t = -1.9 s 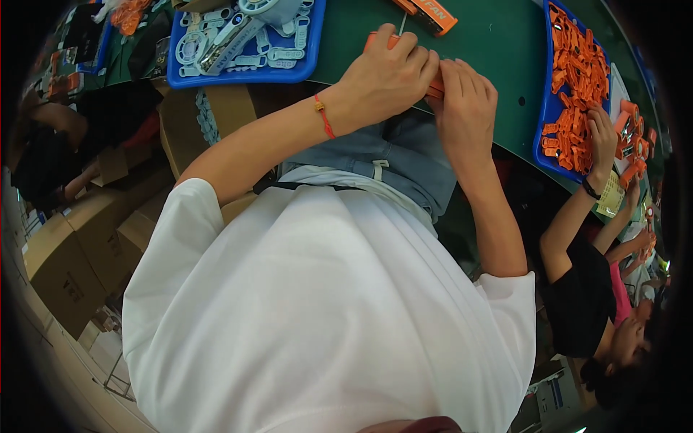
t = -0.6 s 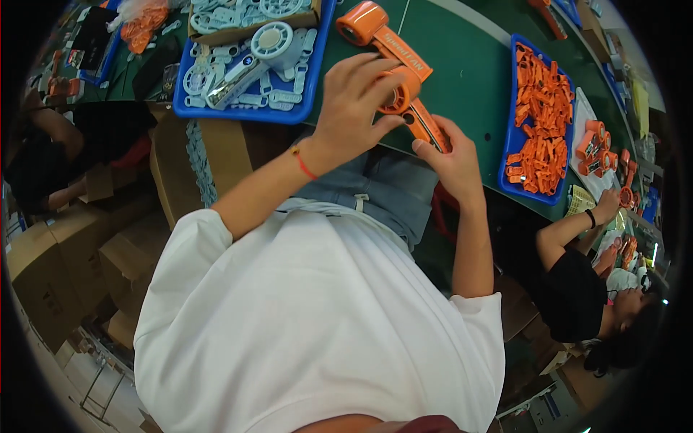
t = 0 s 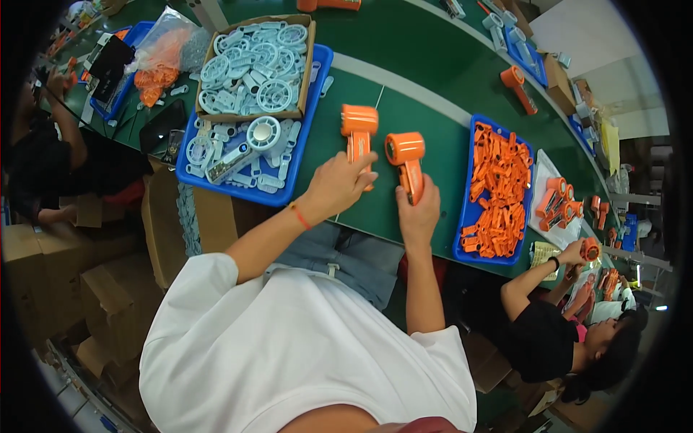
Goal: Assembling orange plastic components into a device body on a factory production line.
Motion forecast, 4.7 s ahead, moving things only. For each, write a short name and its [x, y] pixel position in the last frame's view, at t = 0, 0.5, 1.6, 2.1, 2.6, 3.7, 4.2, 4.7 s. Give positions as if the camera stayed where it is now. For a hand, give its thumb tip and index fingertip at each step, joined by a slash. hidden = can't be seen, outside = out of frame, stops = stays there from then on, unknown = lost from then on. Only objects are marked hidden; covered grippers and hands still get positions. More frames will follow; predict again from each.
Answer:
orange handheld fan: [408, 165] [397, 172] [432, 214] [430, 256] [378, 215] [378, 216] [399, 199] [389, 197]
orange handheld fan: [360, 139] [384, 143] [349, 137] stops
left hand: [369, 174]/[372, 152] [368, 192]/[343, 151] [373, 211]/[375, 192] [344, 204]/[350, 197] [371, 230]/[381, 207] [381, 228]/[380, 206] [395, 246]/[392, 213] [383, 232]/[387, 214]
right hand: [401, 187]/[424, 174] [389, 184]/[406, 159] [403, 201]/[416, 197] [384, 221]/[400, 213] [380, 247]/[389, 207] [389, 232]/[393, 206] [392, 237]/[422, 206] [385, 235]/[416, 208]

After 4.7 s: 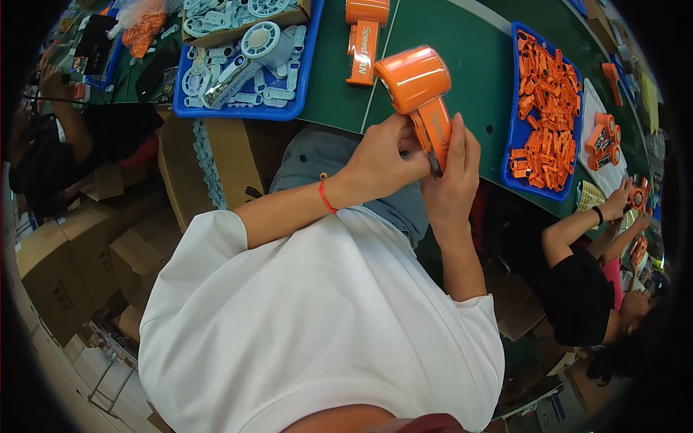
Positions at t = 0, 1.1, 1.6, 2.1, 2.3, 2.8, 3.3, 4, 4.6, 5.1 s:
orange handheld fan: [422, 103] [421, 89] [421, 76] [413, 74] [397, 69] [423, 94] [425, 97] [418, 89] [395, 89] [389, 84]
orange handheld fan: outside outside outside [460, 42] stops
left hand: [417, 146]/[421, 124] [418, 135]/[404, 82] [423, 115]/[417, 90] [418, 110]/[418, 87] [397, 98]/[409, 79] [413, 172]/[406, 83] [413, 175]/[407, 92] [419, 148]/[398, 77] [401, 126]/[402, 96] [395, 119]/[396, 100]
right hand: [421, 151]/[457, 114] [486, 95]/[487, 77] outside [448, 21]/outside [448, 25]/outside [386, 135]/[405, 93] [392, 134]/[403, 107] [392, 132]/[416, 95] [384, 128]/[407, 90] [385, 131]/[405, 85]

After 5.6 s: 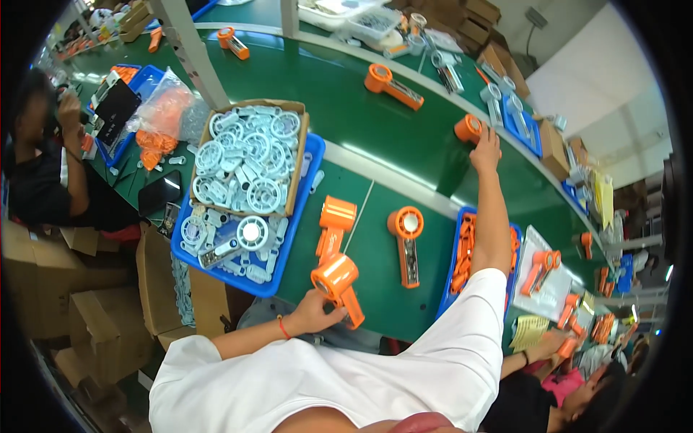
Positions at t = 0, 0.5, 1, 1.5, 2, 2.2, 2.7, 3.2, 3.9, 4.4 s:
orange handheld fan: [341, 288] [344, 282] [313, 213] [310, 220] stops
orange handheld fan: [472, 131] [494, 140] [416, 332] [375, 335] [351, 313] [349, 314] [355, 319] [370, 314] [370, 311] [377, 322]
small orange plastic cover: hidden hidden hidden hidden [442, 289] [388, 305] [379, 316] [373, 310] [373, 308] [376, 317]
left hand: [346, 309]/[346, 301] [346, 304]/[347, 290] [325, 230]/[300, 214] [378, 321]/[381, 294] [364, 298]/[365, 288] [358, 305]/[357, 292] [359, 314]/[362, 281] [371, 333]/[365, 276] [364, 323]/[360, 277] [369, 335]/[372, 296]
right hand: [478, 148]/[482, 120] [493, 130]/[513, 120] [414, 315]/[467, 289] [433, 299]/[424, 279] [449, 290]/[450, 284] [392, 311]/[391, 301] [378, 317]/[386, 297] [373, 312]/[380, 303] [373, 308]/[380, 303] [378, 319]/[386, 285]

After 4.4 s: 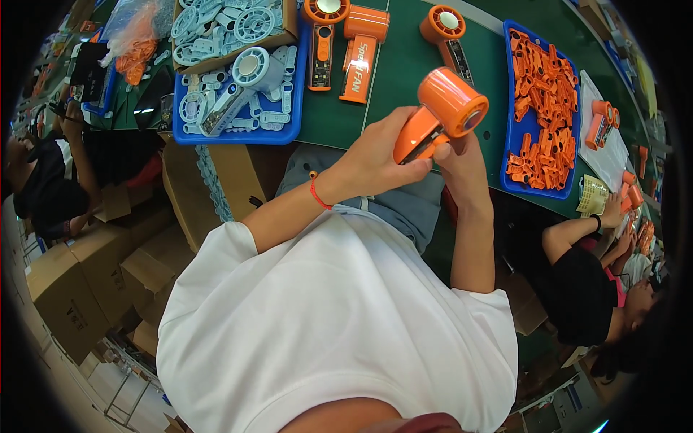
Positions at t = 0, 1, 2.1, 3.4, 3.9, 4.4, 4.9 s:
orange handheld fan: [439, 117] [461, 139] [413, 118] [440, 111] [467, 148] [449, 150] [440, 172]
small orange plastic cover: [433, 144] hidden hidden [444, 135] hidden hidden hidden
left hand: [428, 169]/[423, 118] [400, 153]/[403, 129] [412, 141]/[425, 113] [433, 125]/[434, 86] [407, 135]/[413, 129] [437, 88]/[446, 83] outside
right hand: [437, 140]/[437, 105] [419, 123]/[431, 117] [423, 144]/[435, 114] [433, 146]/[446, 114] [429, 125]/[457, 109] [409, 129]/[423, 128] [405, 143]/[423, 132]

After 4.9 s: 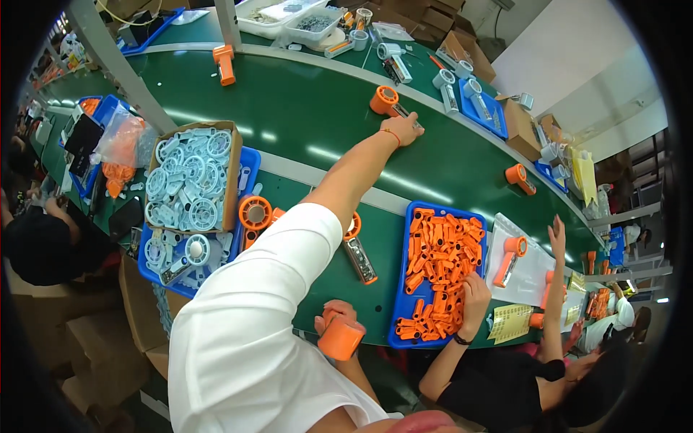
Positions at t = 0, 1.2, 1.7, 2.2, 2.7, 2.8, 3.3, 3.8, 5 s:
orange handheld fan: [339, 336] [323, 330] [307, 313] [311, 316] [311, 315] [313, 313] [312, 315] [312, 316] [387, 142]
orange handheld fan: [392, 106] [389, 230] stops
left hand: [423, 132]/[413, 116] [327, 352]/[326, 295] [301, 336]/[301, 334] [315, 303]/[320, 296] [312, 306]/[320, 297] [311, 308]/[322, 294] [316, 314]/[323, 302] [321, 317]/[321, 298] [400, 139]/[382, 137]
right hand: [313, 313]/[328, 305] [357, 329]/[319, 301] [330, 322]/[331, 297] [326, 316]/[335, 301] [323, 317]/[334, 302] [324, 316]/[334, 302] [325, 318]/[333, 302] [325, 319]/[333, 304] [414, 291]/[420, 278]

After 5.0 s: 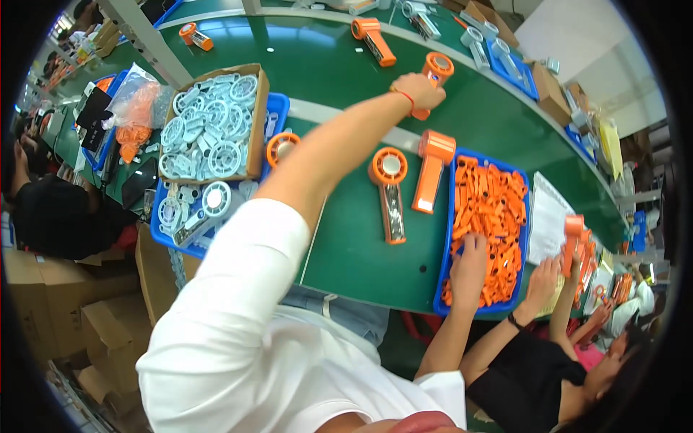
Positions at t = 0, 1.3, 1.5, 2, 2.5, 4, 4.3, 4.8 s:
orange handheld fan: [432, 82] [492, 194] stops
orange handheld fan: [372, 40] [355, 234] [361, 221] [370, 238] [374, 242] [352, 258] stops
small orange plastic cover: hidden [404, 264] [372, 269] [369, 268] [365, 270] hidden hidden hidden
left hand: [440, 92]/[420, 93] [355, 283]/[350, 231] [358, 281]/[349, 219] [366, 293]/[357, 233] [361, 285]/[353, 238] [346, 282]/[359, 256] [354, 278]/[363, 259] [350, 266]/[359, 255]
right hand: [458, 256]/[465, 241] [400, 270]/[404, 254] [375, 271]/[382, 248] [372, 270]/[378, 258] [364, 269]/[373, 264] [370, 282]/[376, 249] [367, 284]/[374, 257] [366, 283]/[374, 259]

